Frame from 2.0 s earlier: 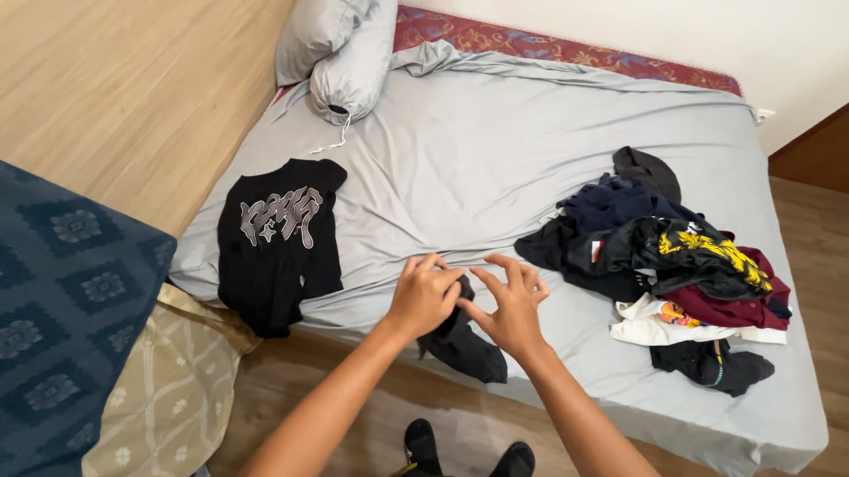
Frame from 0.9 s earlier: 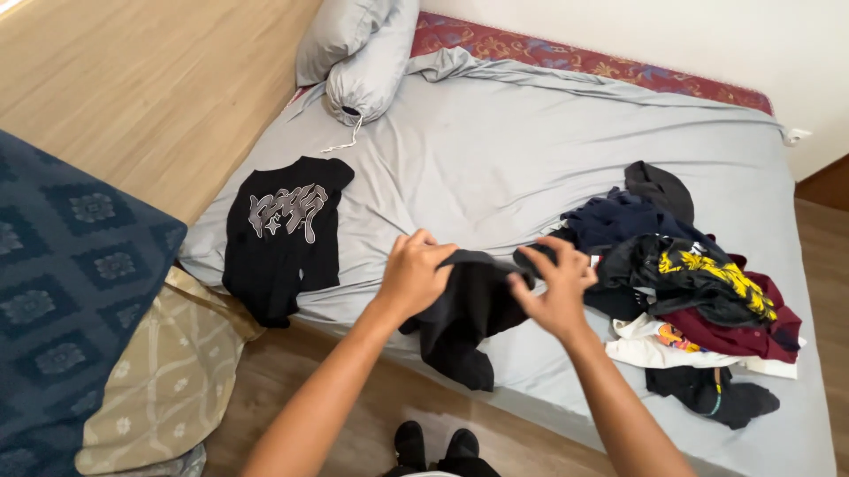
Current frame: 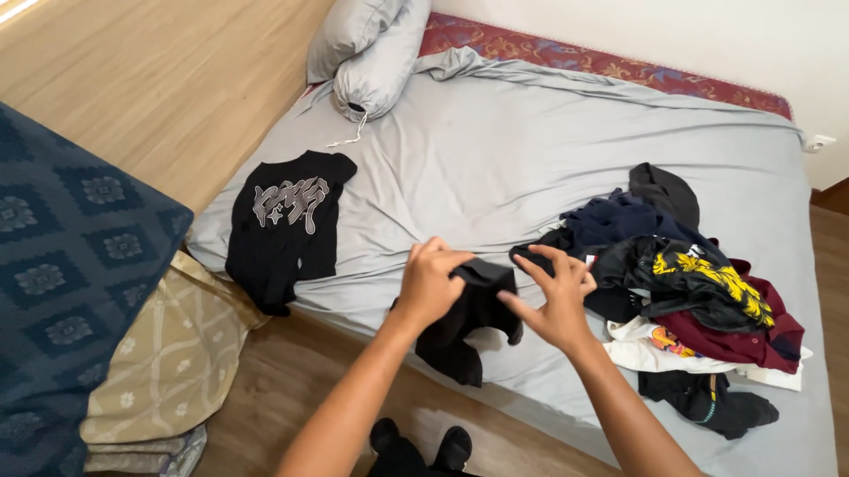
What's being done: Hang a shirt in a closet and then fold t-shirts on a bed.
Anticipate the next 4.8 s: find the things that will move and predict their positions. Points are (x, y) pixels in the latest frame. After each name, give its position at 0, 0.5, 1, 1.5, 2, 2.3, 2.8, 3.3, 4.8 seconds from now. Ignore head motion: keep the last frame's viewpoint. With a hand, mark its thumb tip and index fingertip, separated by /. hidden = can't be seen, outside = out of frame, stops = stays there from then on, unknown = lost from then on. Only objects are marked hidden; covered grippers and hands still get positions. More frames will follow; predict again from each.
black t-shirt with white band print: (467, 313) (440, 311) (394, 292) (372, 288) (397, 262) (407, 272) (397, 282) (400, 254) (402, 255)
left hand: (458, 272)/(471, 254) (445, 281)/(452, 261) (381, 247)/(393, 230) (376, 248)/(389, 231) (353, 237)/(365, 206) (364, 241)/(380, 209) (401, 246)/(412, 214) (349, 231)/(359, 197) (360, 221)/(368, 205)
right hand: (506, 298)/(514, 261) (496, 279)/(458, 253) (429, 282)/(437, 238) (403, 258)/(377, 229) (481, 284)/(455, 249) (490, 274)/(479, 246) (421, 252)/(415, 235) (474, 237)/(469, 220) (476, 241)/(468, 220)

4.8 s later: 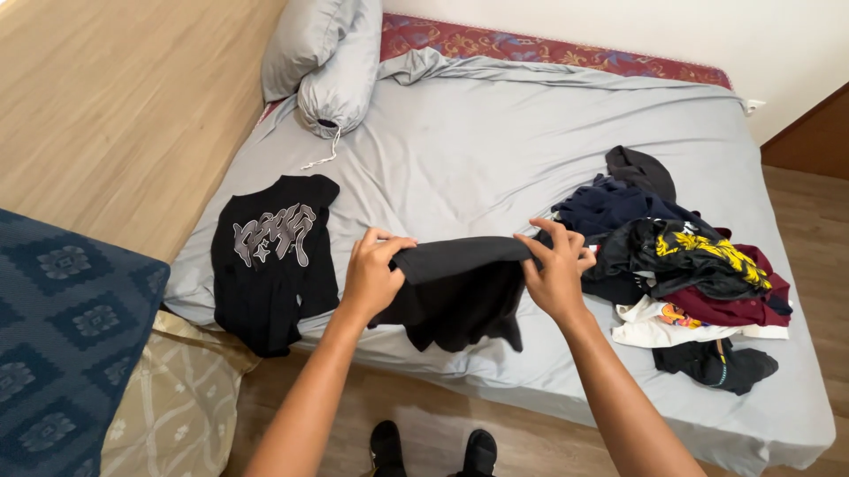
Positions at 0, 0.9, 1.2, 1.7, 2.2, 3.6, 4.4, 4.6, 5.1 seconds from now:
black t-shirt with white band print: (455, 289) (470, 297) (471, 285) (464, 291) (450, 296) (389, 289) (408, 295) (435, 286) (487, 268)
left hand: (405, 262)/(412, 244) (438, 272)/(442, 260) (388, 267)/(395, 240) (403, 262)/(420, 233) (427, 276)/(452, 245) (378, 263)/(388, 248) (424, 251)/(425, 249) (447, 247)/(445, 244) (453, 239)/(463, 227)
right hand: (525, 260)/(514, 241) (519, 276)/(500, 250) (573, 268)/(553, 242) (526, 271)/(514, 256) (468, 264)/(457, 248) (410, 273)/(399, 250) (423, 270)/(431, 231) (462, 258)/(453, 234) (541, 265)/(521, 239)

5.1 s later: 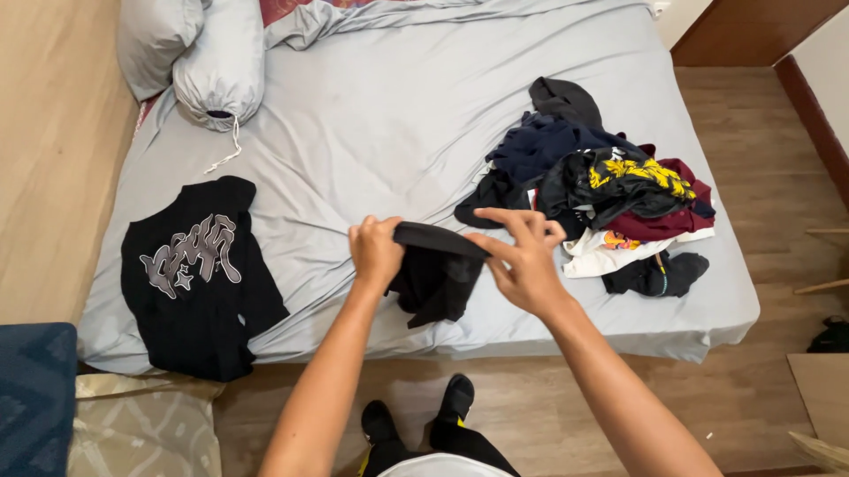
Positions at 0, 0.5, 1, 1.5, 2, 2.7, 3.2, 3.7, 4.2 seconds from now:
black t-shirt with white band print: (436, 269) (462, 260) (474, 266) (473, 251) (466, 264) (433, 258) (419, 274) (391, 262) (366, 277)
left hand: (394, 239)/(402, 222) (406, 221)/(406, 206) (453, 234)/(452, 218) (403, 229)/(406, 202) (441, 223)/(442, 211) (398, 228)/(400, 212) (396, 236)/(395, 224) (331, 219)/(331, 205) (359, 236)/(359, 222)
right hand: (491, 261)/(466, 240) (521, 237)/(516, 216) (487, 234)/(475, 216) (519, 209)/(510, 194) (472, 228)/(452, 208) (433, 269)/(427, 209) (436, 249)/(407, 231) (453, 241)/(440, 221) (375, 237)/(363, 225)

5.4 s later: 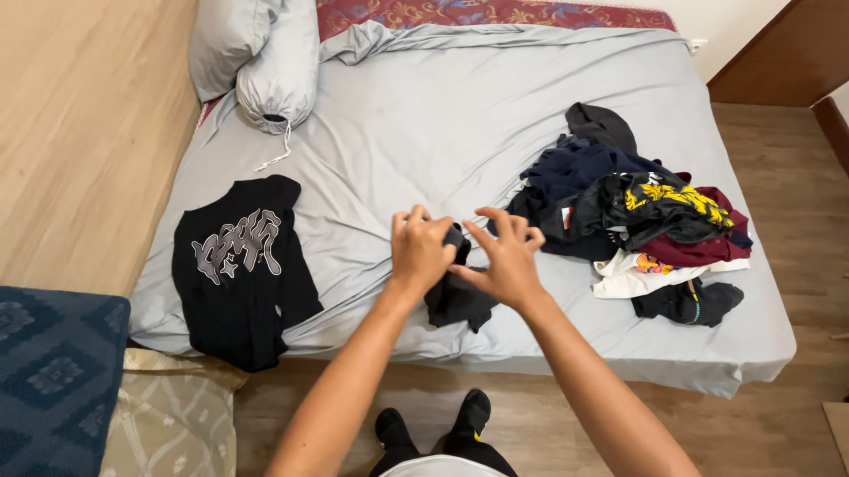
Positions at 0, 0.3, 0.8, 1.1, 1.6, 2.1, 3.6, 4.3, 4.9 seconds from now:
black t-shirt with white band print: (458, 289) (457, 281) (459, 271) (451, 290) (442, 281) (426, 279) (430, 298) (463, 288) (454, 261)
left hand: (447, 242)/(452, 226) (438, 242)/(446, 221) (413, 232)/(415, 218) (445, 249)/(444, 235) (434, 237)/(443, 216) (428, 234)/(436, 220) (464, 225)/(469, 212) (448, 257)/(455, 240) (395, 210)/(394, 178)
right hand: (457, 269)/(464, 226) (483, 245)/(467, 228) (510, 234)/(503, 216) (457, 250)/(445, 230) (463, 227)/(445, 223) (474, 237)/(453, 232) (475, 247)/(474, 205) (516, 227)/(502, 218) (563, 214)/(554, 205)

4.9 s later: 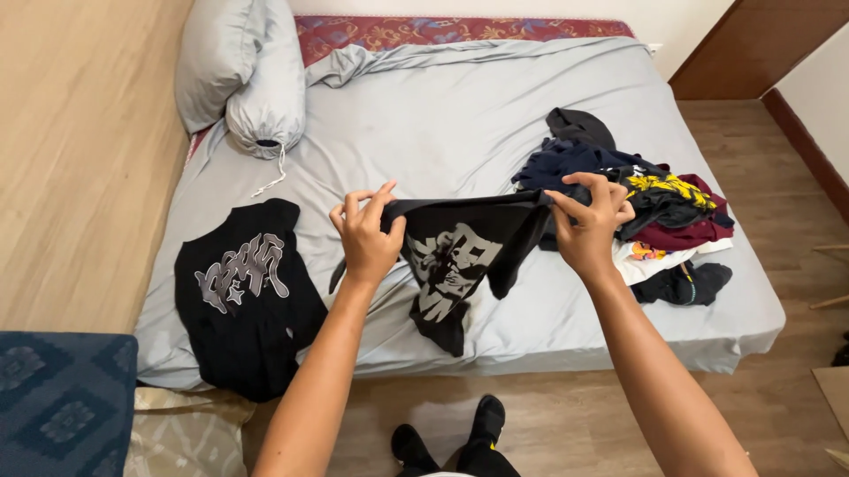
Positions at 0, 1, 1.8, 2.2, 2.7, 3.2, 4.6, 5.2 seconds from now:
black t-shirt with white band print: (458, 258) (463, 255) (468, 220) (455, 217) (442, 218) (440, 215) (435, 187) (436, 184)
left hand: (398, 215)/(396, 185) (399, 202)/(398, 195) (433, 198)/(420, 175) (428, 207)/(410, 180) (423, 201)/(403, 178) (423, 191)/(408, 165) (412, 169)/(410, 156) (414, 168)/(411, 157)
right hand: (553, 206)/(545, 197) (544, 192)/(544, 190) (523, 171)/(523, 166) (498, 170)/(499, 166) (472, 176)/(473, 174) (454, 185)/(462, 161) (454, 166)/(458, 156) (457, 164)/(462, 153)

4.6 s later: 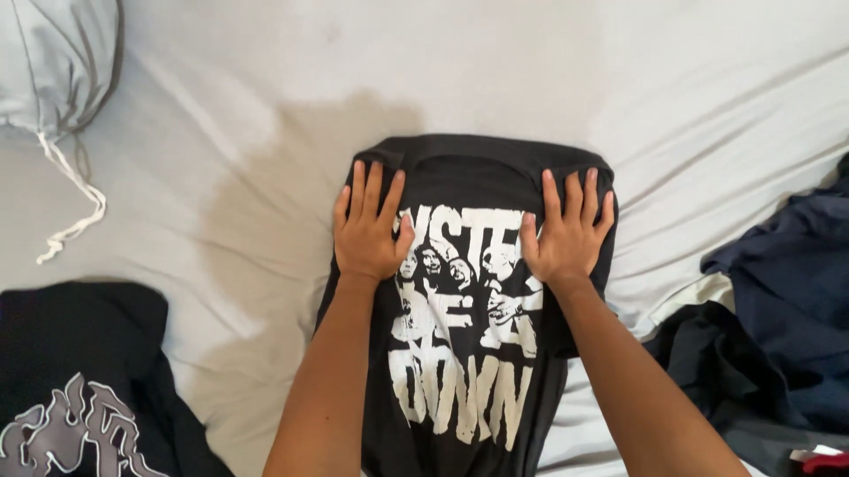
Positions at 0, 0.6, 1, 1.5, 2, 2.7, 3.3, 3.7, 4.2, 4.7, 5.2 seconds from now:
black t-shirt with white band print: (464, 305) (469, 299) (472, 294) (472, 292) (475, 291) (484, 294) (474, 296) (470, 302) (488, 292) (502, 298) (513, 300)
left hand: (405, 215)/(400, 172) (410, 207)/(405, 165) (411, 206)/(406, 161) (413, 206)/(408, 161) (424, 207)/(417, 163) (339, 212)/(337, 209) (418, 161)/(411, 127) (417, 77)/(414, 74) (473, 184)/(454, 140) (472, 188)/(467, 144) (488, 189)/(480, 142)
right hand: (528, 213)/(549, 172) (539, 211)/(564, 173) (559, 146)/(564, 127) (464, 177)/(468, 128) (476, 177)/(483, 128) (484, 174)/(491, 126) (481, 178)/(488, 131) (481, 181)/(492, 132) (483, 183)/(494, 136) (574, 189)/(602, 144) (618, 206)/(649, 165)

